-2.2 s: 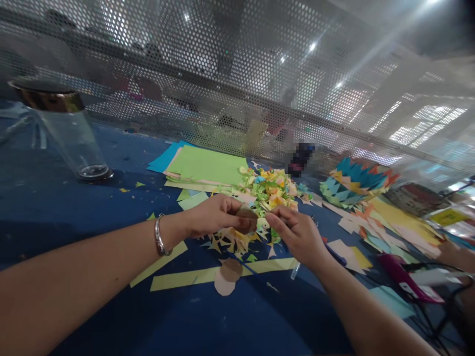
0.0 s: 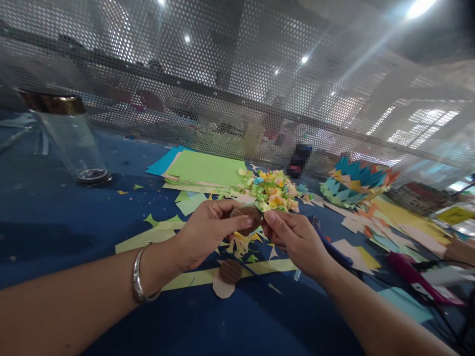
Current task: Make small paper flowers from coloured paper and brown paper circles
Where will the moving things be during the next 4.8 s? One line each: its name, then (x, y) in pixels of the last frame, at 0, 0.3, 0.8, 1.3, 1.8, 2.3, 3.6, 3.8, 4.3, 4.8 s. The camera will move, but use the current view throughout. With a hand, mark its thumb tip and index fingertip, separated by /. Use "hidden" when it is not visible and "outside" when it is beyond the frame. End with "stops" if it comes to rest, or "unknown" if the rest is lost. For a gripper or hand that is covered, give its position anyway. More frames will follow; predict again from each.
smooth brown cardboard circle: (246, 219) (246, 219) (246, 220) (245, 222) (237, 224) (224, 233) (186, 237) (186, 237) (186, 237) hidden
light green paper circle: hidden hidden hidden hidden (227, 241) (212, 251) (204, 206) (224, 219) (234, 220) (240, 225)
dark red scissors: (266, 224) (266, 226) hidden hidden hidden (266, 231) (261, 239) (259, 240) (273, 266) (273, 266)
left hand: (258, 219)/(258, 220) (258, 221)/(258, 219) (258, 224)/(259, 225) (257, 227)/(259, 231) (249, 227)/(239, 235) (239, 225)/(204, 239) (207, 210)/(209, 206) (225, 221)/(224, 213) (236, 224)/(233, 211) (241, 230)/(240, 223)
right hand: (266, 214)/(270, 238) (267, 215)/(273, 239) (268, 217)/(277, 241) (266, 218)/(279, 241) (261, 216)/(284, 233) (256, 229)/(273, 244) (255, 243)/(272, 250) (255, 245)/(272, 249) (251, 244)/(247, 229) (253, 240)/(246, 240)

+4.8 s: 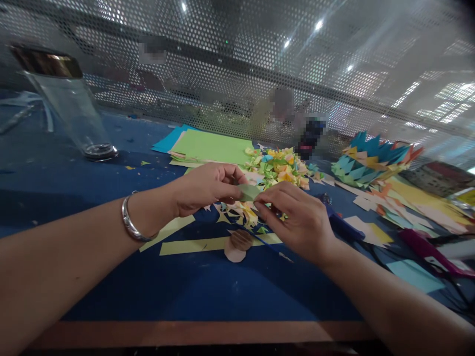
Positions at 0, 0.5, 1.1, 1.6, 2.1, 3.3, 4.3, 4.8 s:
light green paper circle: (249, 193) (259, 192) (260, 190) (261, 192) (252, 197) (263, 189) (254, 189) (261, 189)
left hand: (250, 197)/(249, 191) (263, 191)/(258, 193) (265, 197)/(256, 194) (266, 196)/(258, 197) (253, 200)/(250, 204) (240, 184)/(236, 187) (259, 189)/(252, 190) (272, 202)/(264, 195)
right hand: (262, 206)/(255, 207) (266, 198)/(268, 198) (263, 200)/(266, 190) (263, 199)/(266, 201) (261, 201)/(262, 204) (275, 198)/(280, 203) (265, 204)/(260, 203) (266, 197)/(269, 199)

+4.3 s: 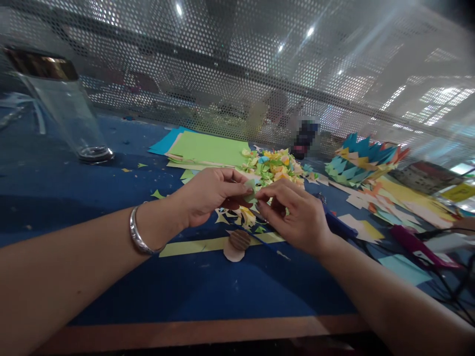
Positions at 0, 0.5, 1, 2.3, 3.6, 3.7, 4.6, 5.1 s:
light green paper circle: (252, 189) (259, 189) (258, 191) (258, 202) (211, 212) stops
pale pink paper circle: (234, 251) (234, 251) (234, 251) (234, 251) (234, 251) (234, 251) (238, 240) (248, 204)
ridged brown cardboard circle: (240, 240) (240, 240) (240, 240) (240, 240) (240, 240) (242, 240) (253, 232) (252, 234)
left hand: (257, 189)/(251, 190) (270, 201)/(262, 194) (259, 198)/(258, 199) (266, 213)/(257, 219) (235, 204)/(222, 208) (237, 221)/(226, 225) (229, 236)/(236, 237) (254, 204)/(254, 207)
right hand: (263, 203)/(258, 202) (264, 197)/(266, 198) (262, 198)/(266, 200) (261, 200)/(267, 205) (247, 246)/(248, 234) (247, 245)/(250, 234) (264, 224)/(256, 221) (263, 219)/(252, 203)

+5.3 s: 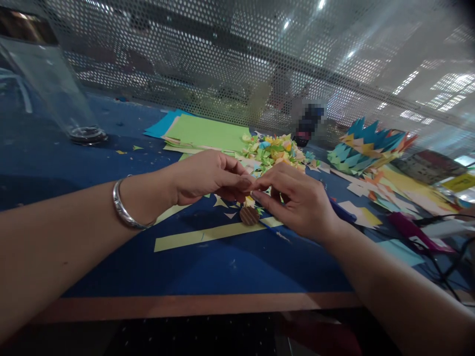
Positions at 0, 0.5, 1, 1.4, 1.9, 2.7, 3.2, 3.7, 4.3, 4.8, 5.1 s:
pale pink paper circle: (251, 184) (254, 186) (254, 186) (251, 190) (255, 184) (255, 185) (258, 177) (252, 167) (253, 174) (260, 178) (262, 180)
left hand: (255, 184)/(255, 188) (260, 196)/(261, 194) (257, 194)/(258, 195) (248, 197)/(251, 199) (257, 192)/(250, 194) (252, 192)/(251, 183) (257, 181)/(252, 176) (263, 174)/(254, 175) (263, 171)/(254, 172) (266, 176)/(261, 179) (277, 188)/(265, 180)
right hand: (260, 194)/(254, 190) (261, 185)/(265, 188) (259, 186)/(263, 187) (259, 191)/(262, 194) (262, 191)/(266, 195) (264, 197)/(270, 199) (270, 192)/(270, 193) (262, 188)/(258, 182) (260, 192)/(257, 187) (267, 184)/(268, 185) (269, 181)/(271, 184)

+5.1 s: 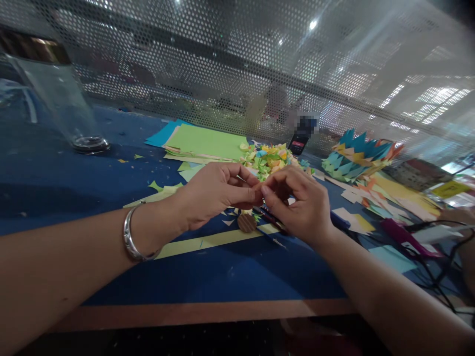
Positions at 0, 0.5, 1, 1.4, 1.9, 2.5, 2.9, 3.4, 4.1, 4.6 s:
light green paper circle: hidden hidden hidden hidden hidden (206, 198) (212, 188) (252, 186) stops
left hand: (272, 197)/(261, 189) (266, 195)/(259, 189) (266, 195)/(258, 188) (259, 195)/(259, 200) (260, 197)/(251, 201) (234, 189)/(234, 191) (213, 189)/(211, 189) (252, 190)/(256, 190) stops

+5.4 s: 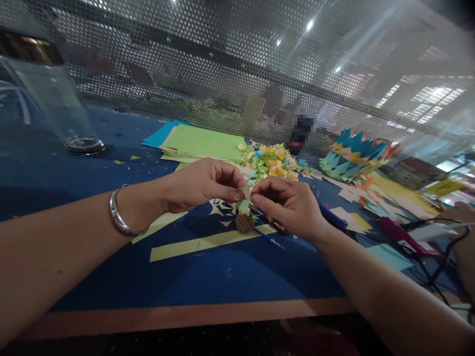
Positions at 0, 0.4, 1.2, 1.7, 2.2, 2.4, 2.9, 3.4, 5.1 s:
light green paper circle: (243, 202) (243, 201) (249, 189) (245, 188) (249, 190) (252, 186) (248, 187) (250, 178) (235, 182)
pale pink paper circle: (246, 193) (246, 192) (247, 185) (243, 194) (246, 197) (250, 189) (248, 190) (247, 179) (239, 185)
blue glue gun: (330, 216) (330, 216) (330, 216) (330, 216) (330, 216) (330, 216) (330, 216) (330, 216) (323, 202)
left hand: (247, 198)/(248, 195) (247, 197)/(248, 188) (247, 197)/(252, 179) (246, 193)/(248, 177) (249, 195)/(252, 170) (254, 195)/(246, 169) (253, 193)/(244, 176) (245, 189)/(243, 175) (240, 185)/(235, 183)
right hand: (252, 198)/(255, 201) (252, 199)/(255, 203) (257, 200)/(258, 204) (254, 198)/(256, 202) (257, 197)/(259, 200) (259, 195)/(263, 199) (257, 191)/(259, 197) (260, 183)/(259, 191) (321, 206)/(325, 203)

